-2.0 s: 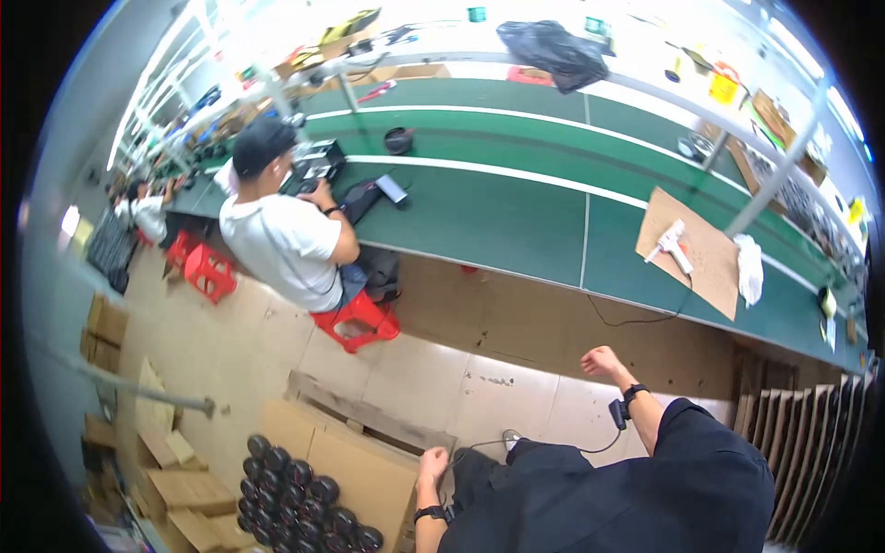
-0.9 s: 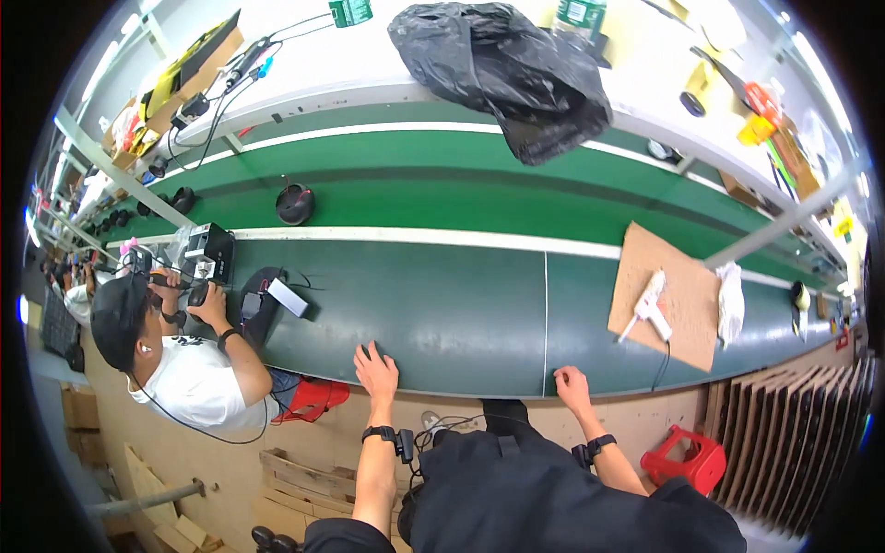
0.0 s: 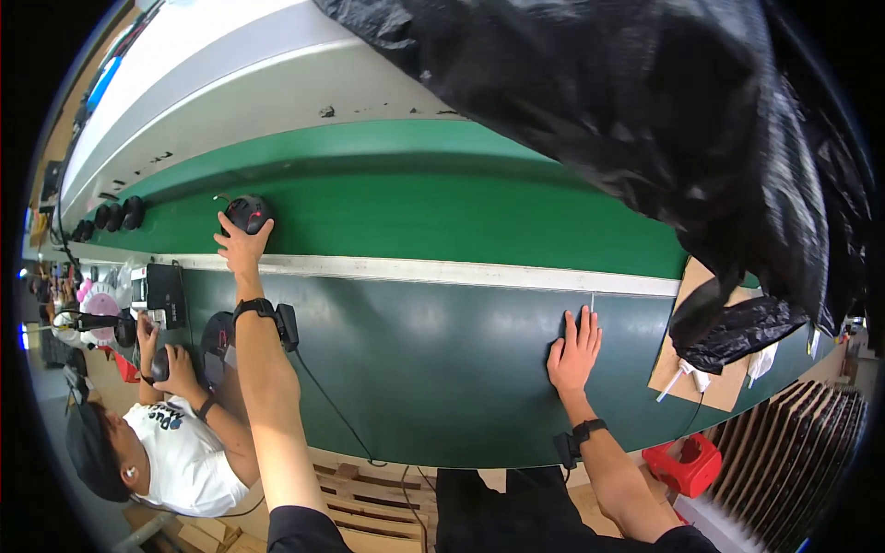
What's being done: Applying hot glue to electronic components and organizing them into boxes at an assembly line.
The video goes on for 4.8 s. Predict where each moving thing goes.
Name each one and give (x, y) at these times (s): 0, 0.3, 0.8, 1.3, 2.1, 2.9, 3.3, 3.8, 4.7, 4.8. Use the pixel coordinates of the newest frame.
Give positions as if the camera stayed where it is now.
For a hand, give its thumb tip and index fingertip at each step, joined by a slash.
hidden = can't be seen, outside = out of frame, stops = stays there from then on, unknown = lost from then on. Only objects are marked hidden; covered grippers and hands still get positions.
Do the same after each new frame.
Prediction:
white hot glue gun: (690, 369) (690, 369) (690, 369) (690, 369) (690, 369) (690, 369) (690, 369) (690, 369) (698, 344) (716, 363)
round black housing with red wires: (248, 216) (263, 209) (450, 425) (604, 525) (591, 468) (667, 489) (686, 500) (671, 505) (592, 424) (595, 427)
left hand: (270, 222)/(219, 212) (285, 219)/(230, 209) (469, 464)/(408, 400) (581, 550)/(614, 538) (576, 523)/(570, 436) (661, 543)/(638, 443) (671, 552)/(670, 445) outside/(657, 450) (567, 443)/(565, 400) (573, 447)/(577, 420)
right hand: (563, 340)/(571, 314) (560, 336)/(566, 308) (550, 335)/(559, 308) (656, 505)/(592, 455) (682, 374)/(693, 356) (671, 366)/(691, 350) (669, 368)/(691, 350) (671, 367)/(691, 349) (678, 355)/(692, 335) (684, 362)/(700, 345)

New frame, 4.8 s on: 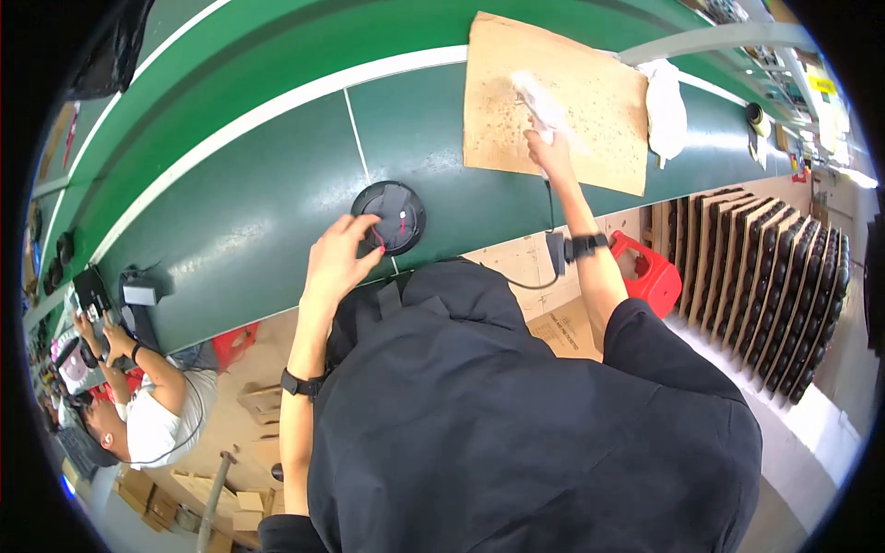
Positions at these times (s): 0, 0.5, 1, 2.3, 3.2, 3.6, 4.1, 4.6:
white hot glue gun: (542, 108) (439, 208) (420, 252) (440, 218) (433, 228) (409, 245) (387, 246) (393, 243)
round black housing with red wires: (389, 218) (384, 219) (388, 216) (388, 212) (362, 198) stops
left hand: (378, 250)/(370, 218) (349, 229)/(338, 232) (366, 184)/(365, 198) (306, 175)/(304, 163) (347, 235)/(359, 216) (334, 173)/(336, 167) (338, 170)/(341, 165) (326, 229)/(323, 228)
right hand: (524, 130)/(539, 107) (460, 233)/(453, 217) (451, 270)/(448, 245) (474, 251)/(472, 230) (467, 262)/(460, 235) (441, 269)/(436, 242) (425, 269)/(422, 241) (425, 268)/(431, 238)

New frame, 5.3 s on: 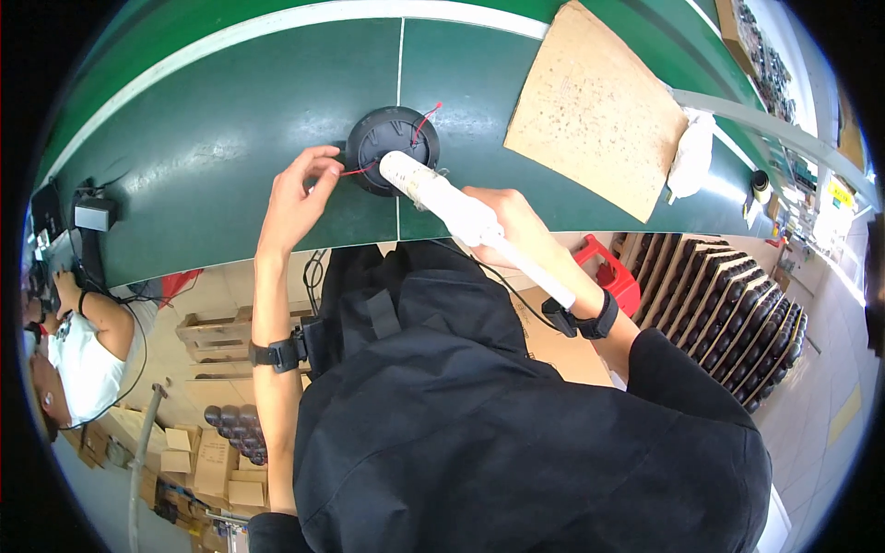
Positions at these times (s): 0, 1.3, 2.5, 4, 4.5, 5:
white hot glue gun: (445, 202) (562, 107) hidden (567, 103) stops
round black housing with red wires: (393, 151) (298, 302) (286, 426) (299, 473) hidden hidden
left hand: (337, 172)/(335, 150) (371, 260)/(300, 216) (289, 395)/(307, 408) (338, 326)/(325, 312) (432, 443)/(447, 407) (368, 435)/(367, 431)
right hand: (460, 236)/(464, 217) (543, 130)/(570, 113) (468, 299)/(471, 288) (411, 316)/(415, 305) (424, 433)/(447, 409) (366, 424)/(387, 404)

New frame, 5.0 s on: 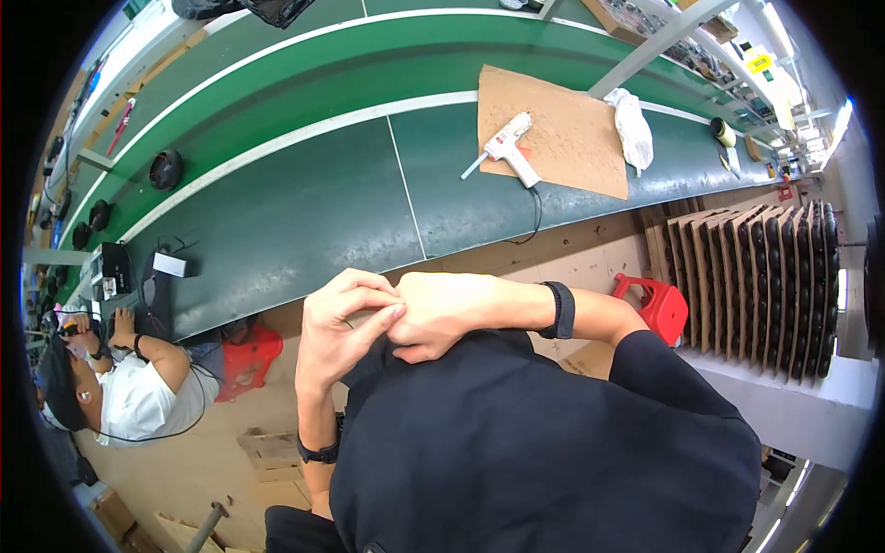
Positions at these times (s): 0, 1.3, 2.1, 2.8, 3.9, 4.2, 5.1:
round black housing with red wires: (166, 170) (166, 170) (166, 170) (166, 170) (166, 170) (166, 170) (210, 164)
left hand: (397, 306)/(396, 300) (297, 283)/(301, 282) (259, 243)/(267, 241) (341, 130)/(341, 149) (289, 117)/(276, 123) (248, 179)/(244, 181) (224, 174)/(213, 177)
right hand: (406, 351)/(421, 329) (360, 370)/(374, 345) (535, 233)/(540, 238) (452, 153)/(440, 154) (500, 204)/(494, 206) (509, 214)/(506, 211) (522, 191)/(534, 161)

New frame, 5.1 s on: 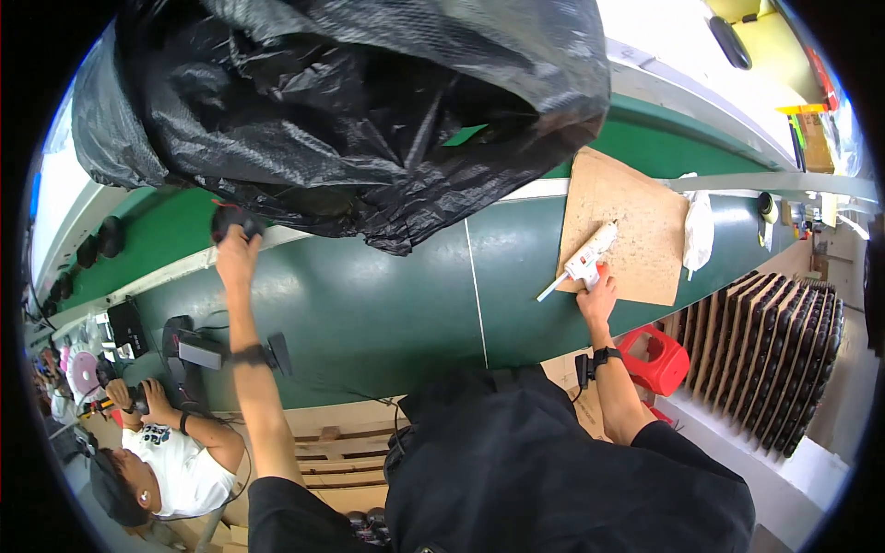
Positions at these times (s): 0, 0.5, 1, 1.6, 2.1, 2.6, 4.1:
white hot glue gun: (589, 257) (604, 268) (534, 340) (494, 380) (493, 378) (497, 376) (488, 397)
round black housing with red wires: (236, 225) (419, 309) (448, 330) (452, 334) stops
left hand: (256, 236)/(242, 239) (389, 313)/(389, 304) (430, 349)/(428, 305) (453, 303)/(454, 299) (442, 308)/(444, 302) (432, 345)/(435, 335) (435, 332)/(435, 329)
right hand: (585, 290)/(606, 263) (588, 291)/(591, 278) (527, 356)/(521, 333) (502, 386)/(506, 368) (498, 387)/(507, 369) (500, 386)/(511, 368) (508, 396)/(515, 379)

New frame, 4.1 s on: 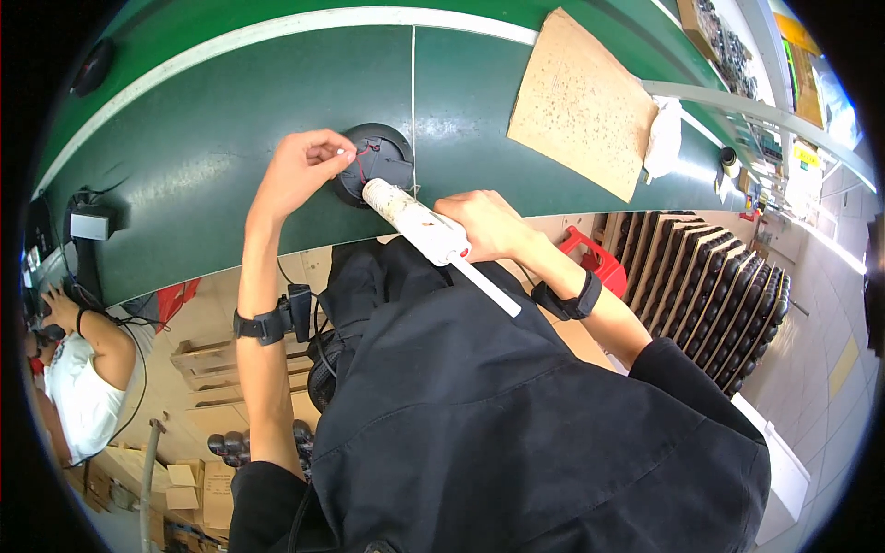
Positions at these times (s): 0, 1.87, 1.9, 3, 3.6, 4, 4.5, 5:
white hot glue gun: (418, 223) (576, 201) (581, 207) (481, 231) (442, 236) (382, 238) (376, 233) (383, 228)
round black housing with red wires: (373, 163) (437, 125) stops
round black housing with red wires: hidden hidden hidden (336, 159) (351, 170) stops
left hand: (349, 152)/(350, 150) (136, 55)/(129, 43) (134, 57)/(127, 44) (299, 210)/(300, 206) (338, 181)/(326, 191) (318, 164)/(320, 157) (320, 167)/(320, 158) (308, 174)/(313, 164)
right hand: (441, 249)/(451, 226) (564, 236)/(559, 210) (565, 241)/(560, 216) (495, 276)/(483, 242) (460, 272)/(454, 237) (427, 256)/(410, 229) (416, 257)/(405, 225) (422, 253)/(413, 226)

